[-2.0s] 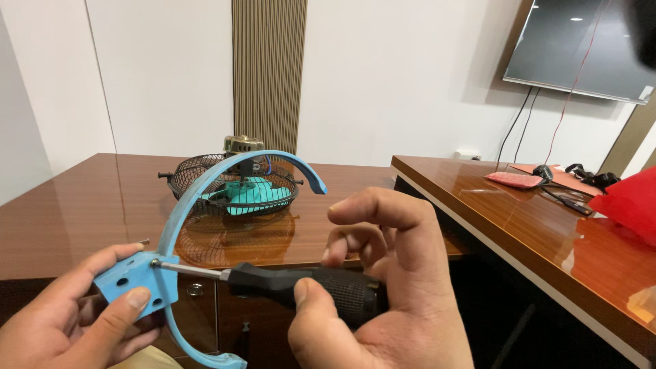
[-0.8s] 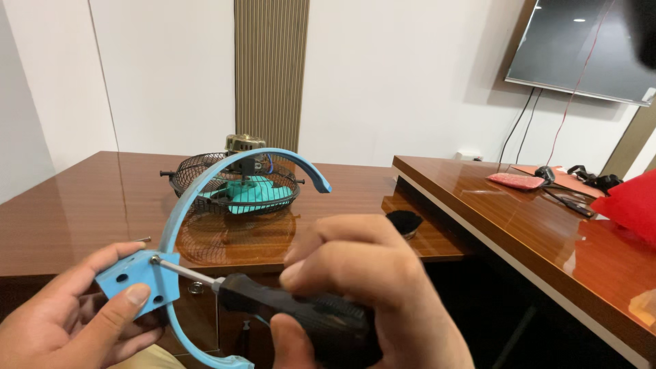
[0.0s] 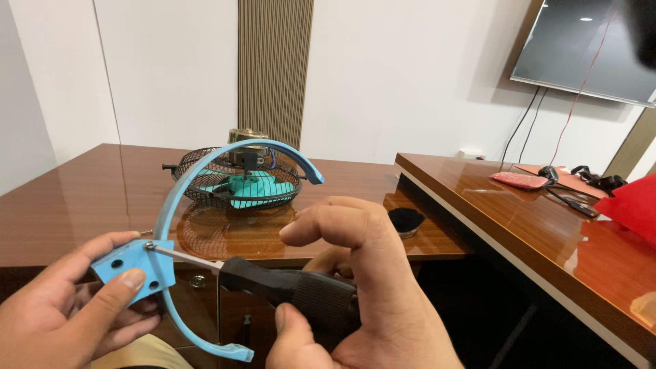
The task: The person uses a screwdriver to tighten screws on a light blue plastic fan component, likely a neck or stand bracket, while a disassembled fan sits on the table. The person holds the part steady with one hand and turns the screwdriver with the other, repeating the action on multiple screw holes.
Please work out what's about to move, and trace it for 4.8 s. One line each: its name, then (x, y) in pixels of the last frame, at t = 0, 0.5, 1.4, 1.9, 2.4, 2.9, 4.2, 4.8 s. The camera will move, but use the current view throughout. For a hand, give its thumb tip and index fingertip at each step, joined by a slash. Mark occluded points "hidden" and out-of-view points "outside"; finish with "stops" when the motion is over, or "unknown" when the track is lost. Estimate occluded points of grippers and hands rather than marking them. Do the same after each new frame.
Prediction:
black-handled screwdriver: (262, 282) (270, 283) (277, 272) (263, 266) (256, 278) (268, 274) (264, 281) (255, 271)
right hand: (292, 314)/(306, 236) (303, 281)/(307, 253) (320, 261)/(323, 239) (315, 303)/(309, 248) (288, 291)/(287, 274) (303, 261)/(317, 225) (292, 273)/(299, 259) (280, 311)/(285, 263)

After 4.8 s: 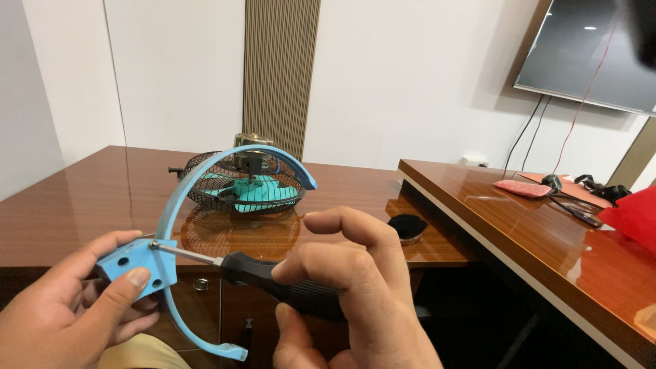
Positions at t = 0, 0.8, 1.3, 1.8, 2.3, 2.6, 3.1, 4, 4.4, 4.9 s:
light blue curved fan bracket: (145, 263) (148, 269) (153, 274) (150, 270) (142, 265) (147, 264) (133, 256) (146, 264) stops
black-handled screwdriver: (260, 276) (281, 269) (285, 261) (281, 267) (272, 276) (281, 268) (262, 261) (271, 262) stops
left hand: (137, 277)/(135, 245) (139, 285)/(140, 252) (143, 290)/(145, 258) (138, 285)/(139, 254) (134, 277)/(136, 250) (134, 278)/(140, 248) (129, 267)/(134, 233) (131, 281)/(134, 245) (134, 279)/(133, 239) (142, 282)/(137, 234)
right hand: (284, 315)/(291, 268) (306, 271)/(318, 252) (343, 296)/(328, 256) (337, 302)/(314, 263) (315, 301)/(305, 263) (360, 244)/(343, 233) (287, 293)/(302, 243) (322, 262)/(328, 236) (312, 267)/(320, 247) (299, 283)/(310, 244)

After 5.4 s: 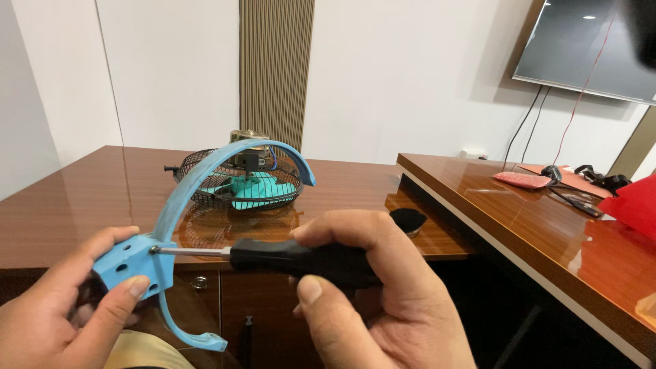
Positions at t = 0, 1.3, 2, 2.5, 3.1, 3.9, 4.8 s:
light blue curved fan bracket: (142, 269) (136, 261) (120, 249) (130, 258) (126, 253) (124, 250) (127, 254)
black-handled screwdriver: (272, 256) (263, 265) (253, 261) (272, 252) (255, 266) (236, 281) (234, 275)
left hand: (137, 285)/(128, 237) (130, 275)/(124, 233) (111, 263)/(106, 222) (127, 274)/(120, 228) (120, 269)/(113, 227) (117, 264)/(111, 228) (119, 267)/(119, 238)
right hand: (312, 286)/(305, 253) (313, 298)/(301, 243) (284, 286)/(298, 237) (316, 249)/(315, 228) (303, 298)/(286, 255) outside/(220, 342) (268, 359)/(250, 340)

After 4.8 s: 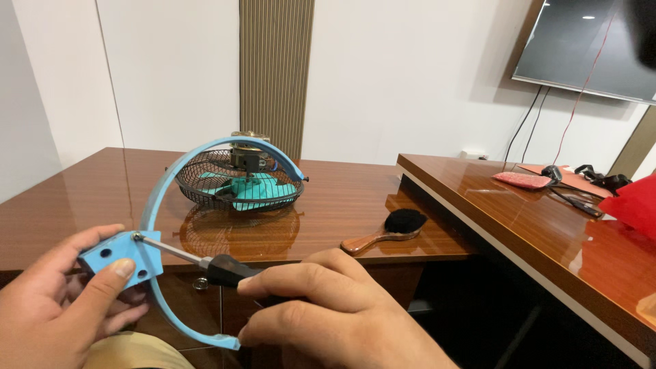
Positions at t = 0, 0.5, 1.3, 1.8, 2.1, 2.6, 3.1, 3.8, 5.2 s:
light blue curved fan bracket: (129, 255) (128, 259) (120, 252) (109, 258) (116, 252) (124, 250) (121, 251) (130, 258) (121, 255)
black-handled screwdriver: (236, 275) (294, 238) (299, 267) (279, 245) (269, 257) (250, 269) (241, 278) (247, 284) (254, 275)
left hand: (121, 268)/(121, 239) (122, 268)/(123, 252) (106, 260)/(111, 243) (98, 261)/(107, 271) (98, 255)/(114, 263) (109, 252)/(122, 246) (102, 259)/(107, 254) (116, 266)/(119, 252) (107, 259)/(110, 248)
right hand: (270, 358)/(252, 339) (324, 258)/(322, 242) (329, 263)/(339, 245) (336, 237)/(323, 238) (316, 258)/(321, 236) (280, 295)/(304, 230) (263, 300)/(279, 261) (286, 303)/(281, 256) (309, 266)/(305, 259)

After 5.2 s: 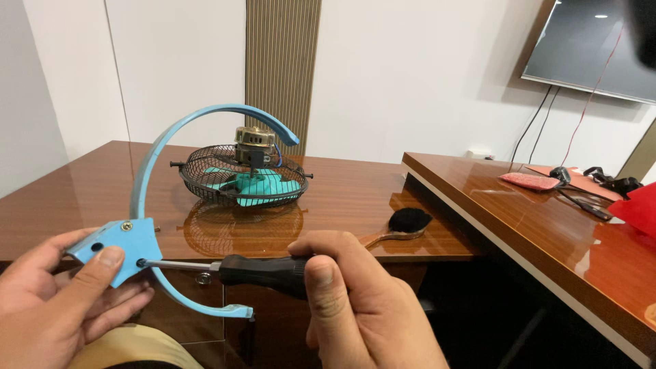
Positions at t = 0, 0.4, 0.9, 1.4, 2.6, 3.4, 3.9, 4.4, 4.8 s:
light blue curved fan bracket: (123, 248) (133, 252) (125, 248) (125, 249) (133, 251) (137, 258) stops
black-handled screwdriver: (256, 272) (257, 272) (244, 278) (248, 282) (252, 288) (266, 281) (263, 283) (266, 285) (259, 290)
left hand: (110, 252)/(113, 241) (117, 261)/(118, 246) (110, 256)/(113, 243) (112, 255)/(111, 243) (117, 259)/(121, 247) (127, 263)/(132, 244) (121, 268)/(122, 253) (126, 267)/(126, 252) (126, 263)/(124, 248)
right hand: (312, 264)/(307, 256) (305, 295)/(307, 254) (290, 304)/(285, 263) (291, 299)/(286, 260) (290, 307)/(287, 274) (310, 298)/(313, 253) (297, 309)/(322, 251) (298, 298)/(327, 250) (309, 289)/(307, 276)

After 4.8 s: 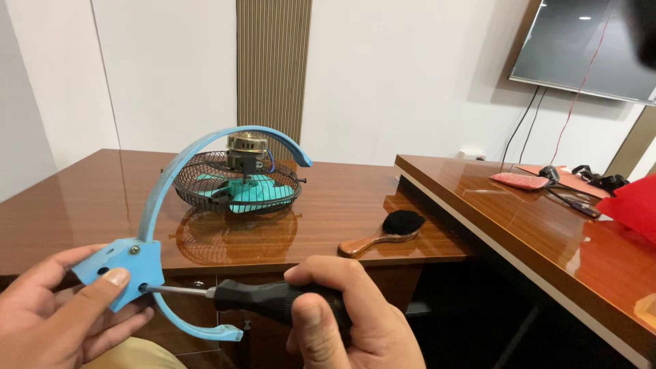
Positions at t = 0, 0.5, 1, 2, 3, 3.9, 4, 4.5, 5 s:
light blue curved fan bracket: (128, 271) (123, 281) (135, 287) (127, 269) (138, 276) (129, 258) stops
black-handled screwdriver: (251, 297) (258, 296) (266, 297) (245, 299) (262, 296) (254, 286) (252, 289) (257, 289) (250, 287)
left hand: (116, 273)/(115, 258) (110, 283)/(106, 267) (126, 284)/(118, 264) (111, 274)/(109, 259) (128, 278)/(120, 264) (113, 269)/(116, 252) (114, 265)/(117, 247) (110, 275)/(114, 260) (109, 272)/(111, 256)
right hand: (302, 295)/(300, 282) (304, 286)/(313, 269) (311, 291)/(332, 265) (274, 324)/(300, 282) (307, 298)/(331, 269) (302, 293)/(315, 270) (297, 294)/(313, 273) (312, 304)/(325, 263) (294, 312)/(317, 263)

